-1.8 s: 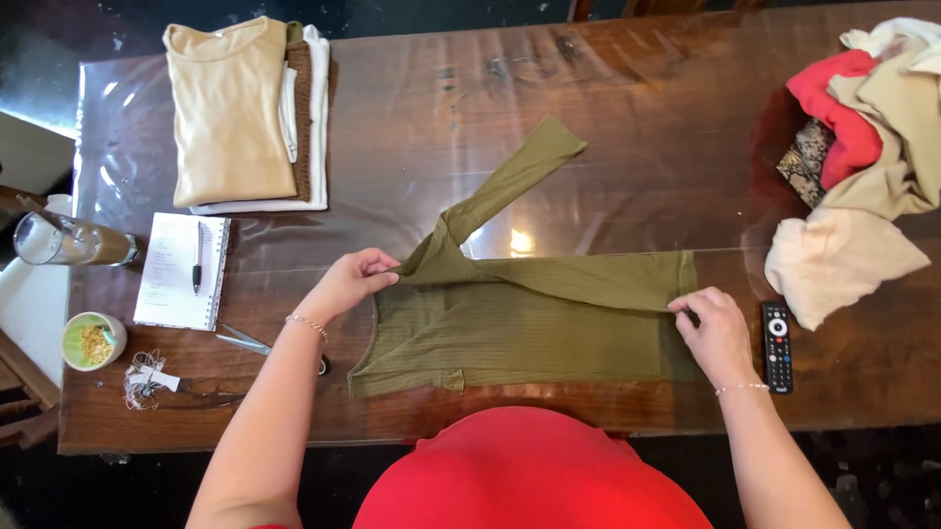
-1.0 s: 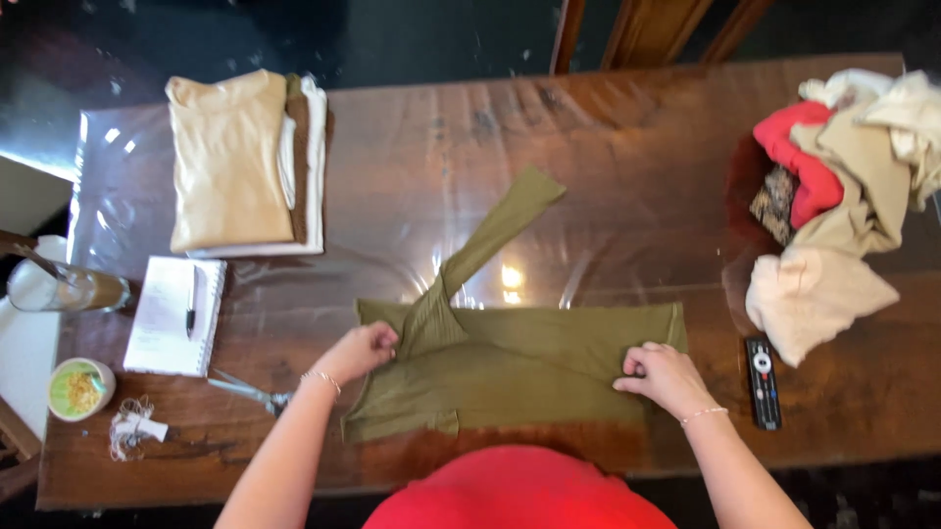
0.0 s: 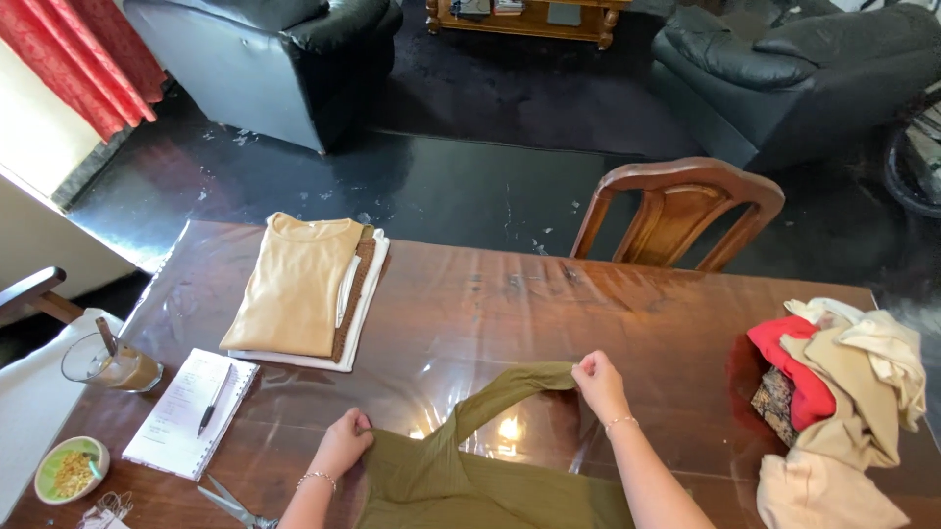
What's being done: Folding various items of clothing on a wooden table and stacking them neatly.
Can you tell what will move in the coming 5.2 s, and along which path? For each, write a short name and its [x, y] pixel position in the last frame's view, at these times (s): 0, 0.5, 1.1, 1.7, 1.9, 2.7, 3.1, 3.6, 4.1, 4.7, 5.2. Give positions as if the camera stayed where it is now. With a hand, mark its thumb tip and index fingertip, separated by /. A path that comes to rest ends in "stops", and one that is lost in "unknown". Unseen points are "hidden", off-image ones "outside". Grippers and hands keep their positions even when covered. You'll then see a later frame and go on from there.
olive green long-sleeved top: [485, 485] outside outside outside outside outside outside stops
left hand: [369, 439]/[365, 435] [365, 436]/[371, 436] [365, 432]/[373, 426] outside [431, 519]/[436, 515] [425, 499]/[425, 489] [344, 451]/[344, 455] [344, 465]/[353, 455] [376, 452]/[368, 433] [373, 440]/[366, 442] [370, 444]/[365, 443]
right hand: [577, 372]/[583, 374] outside outside outside outside outside outside outside/[640, 526] outside/[654, 513] outside/[704, 528] outside

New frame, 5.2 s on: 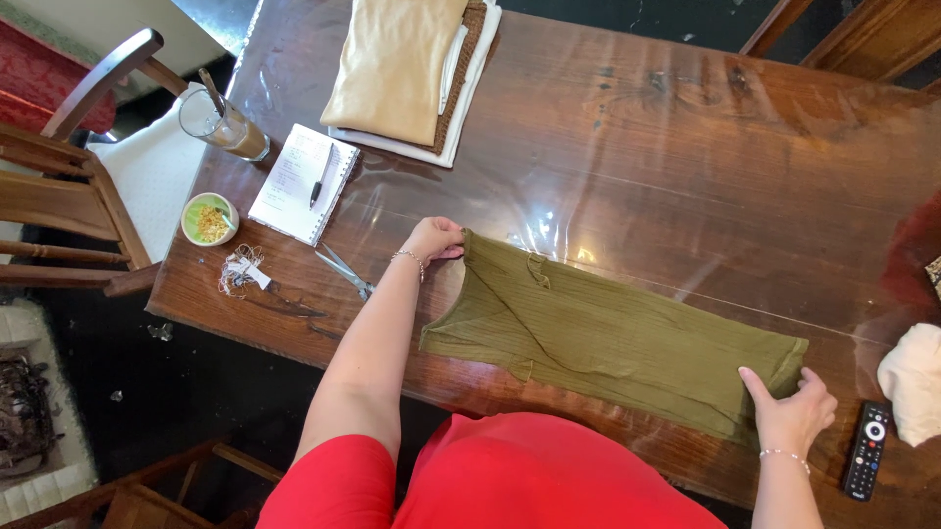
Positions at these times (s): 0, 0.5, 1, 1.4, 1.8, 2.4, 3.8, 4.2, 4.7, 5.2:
olive green long-sleeved top: [610, 341] [604, 337] [589, 337] [563, 322] [543, 310] [517, 312] [528, 309] [614, 293] [587, 300] [585, 306]
left hand: [464, 236]/[460, 234] [527, 290]/[547, 265] [627, 381]/[653, 343] [586, 311]/[625, 296] [538, 321]/[537, 305] [471, 304]/[473, 268] [489, 271]/[543, 296] [535, 217]/[603, 252] [534, 334]/[522, 326] [530, 335]/[522, 323]
right hand: [744, 372]/[807, 374] [738, 380]/[788, 397] [725, 380]/[740, 380] [655, 342]/[678, 314] [544, 356]/[560, 317] [542, 348]/[577, 306] [519, 357]/[525, 304] [567, 362]/[542, 331] [615, 381]/[633, 364] [628, 369]/[650, 361]

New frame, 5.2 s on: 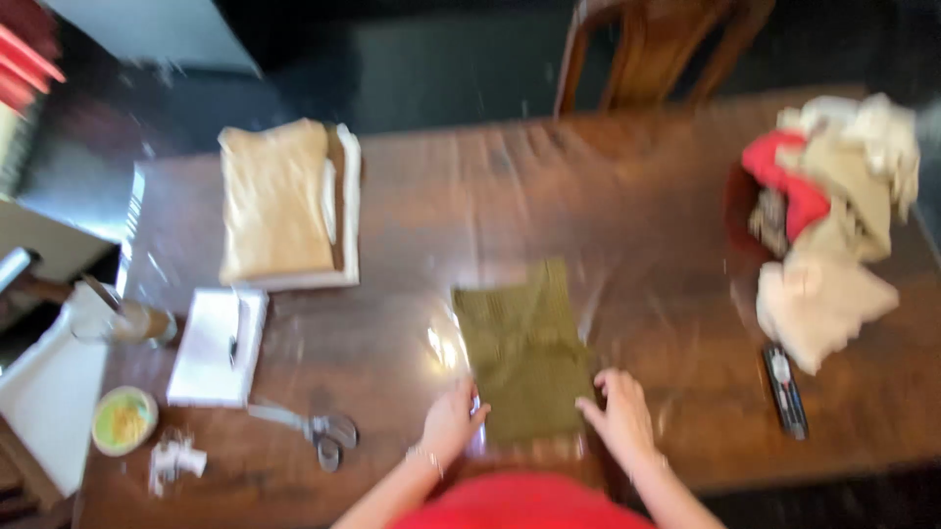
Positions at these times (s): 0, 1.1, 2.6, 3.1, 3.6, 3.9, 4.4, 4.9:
olive green long-sleeved top: [522, 357] [521, 340] [511, 332] [515, 348] [516, 346] [521, 357] [513, 326] [384, 257]
left hand: [484, 404]/[473, 396] [474, 357]/[474, 356] [498, 373]/[494, 370] [454, 384]/[455, 372] [466, 385]/[468, 377] [470, 332]/[453, 327] [489, 329]/[484, 312] [332, 281]/[319, 254]
right hand: [578, 399]/[594, 384] [489, 329]/[488, 328] [509, 275]/[515, 273] [490, 299]/[488, 275] [557, 368]/[553, 359] [554, 313]/[579, 300] [533, 317]/[543, 311] [441, 251]/[438, 221]

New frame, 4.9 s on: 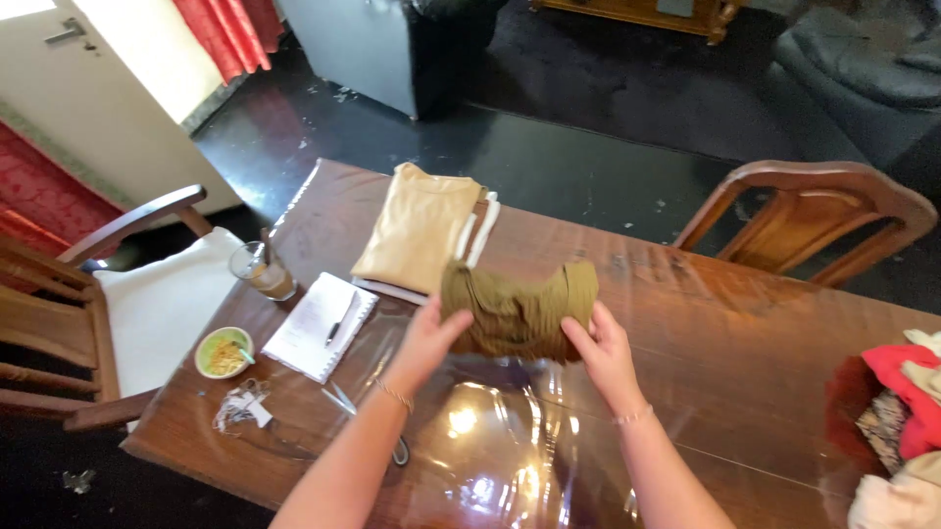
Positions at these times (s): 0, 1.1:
olive green long-sleeved top: [518, 312] [414, 215]
left hand: [473, 314]/[466, 287] [428, 299]/[439, 259]
right hand: [569, 327]/[575, 300] [496, 316]/[505, 300]

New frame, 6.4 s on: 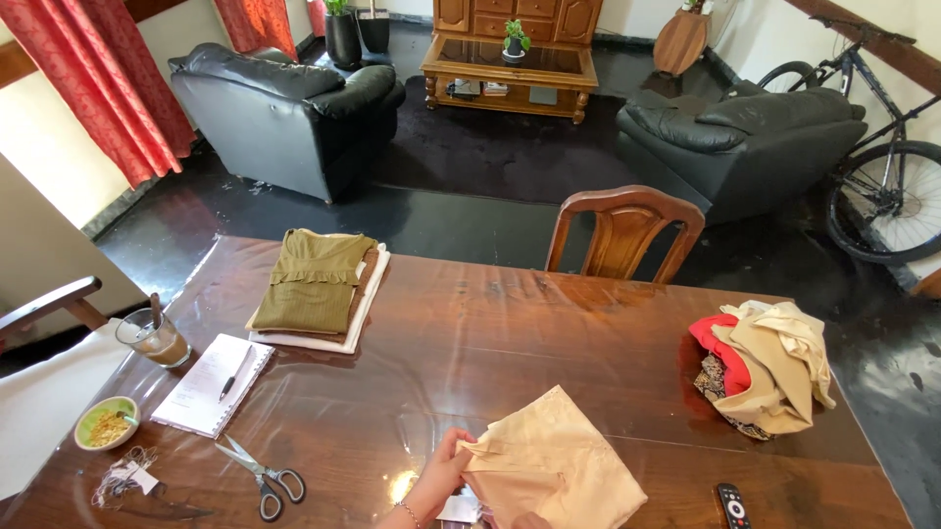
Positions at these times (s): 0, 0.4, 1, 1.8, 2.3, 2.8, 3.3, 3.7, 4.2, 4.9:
pale peach garment with tags: [556, 467] [544, 465] [543, 465] [491, 459] stops
left hand: [470, 455]/[473, 446] [470, 462]/[464, 451] [463, 434]/[462, 435] [458, 389]/[459, 395] [414, 400]/[416, 405] [491, 465]/[503, 493] [507, 499]/[510, 492] [496, 484]/[501, 482] [497, 493]/[504, 494] [519, 507]/[524, 511]

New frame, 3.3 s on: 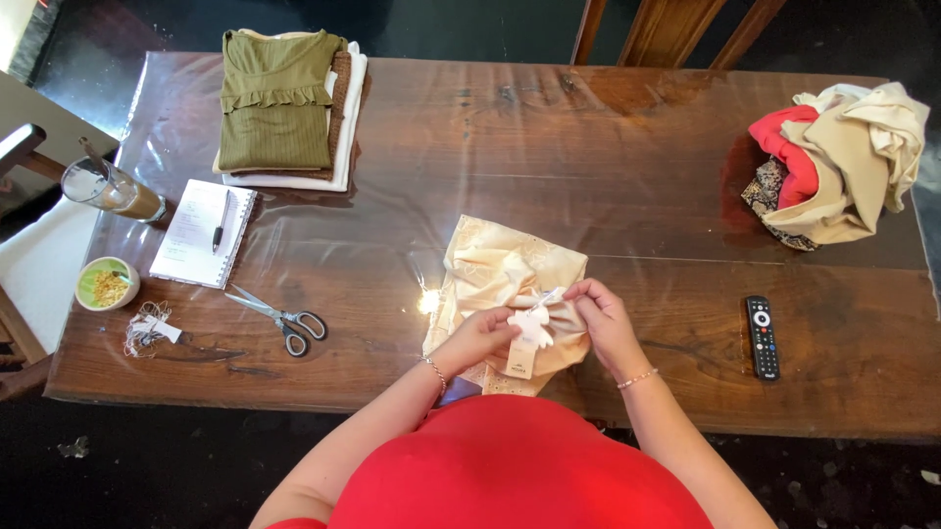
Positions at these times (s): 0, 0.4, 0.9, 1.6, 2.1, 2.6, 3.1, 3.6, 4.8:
left hand: [523, 330]/[527, 323] [511, 318]/[516, 315] [513, 325]/[520, 324] [535, 336]/[540, 340] [550, 339]/[552, 346] [540, 345]/[551, 344] [488, 341]/[479, 343] [453, 313]/[447, 289] [438, 327]/[440, 307]
right hand: [575, 301]/[564, 296] [554, 325]/[546, 314] [521, 346]/[523, 333] [547, 353]/[550, 350] [568, 356]/[575, 357] [552, 368]/[563, 370] [494, 368]/[501, 365] [450, 316]/[448, 302] [440, 321]/[446, 327]

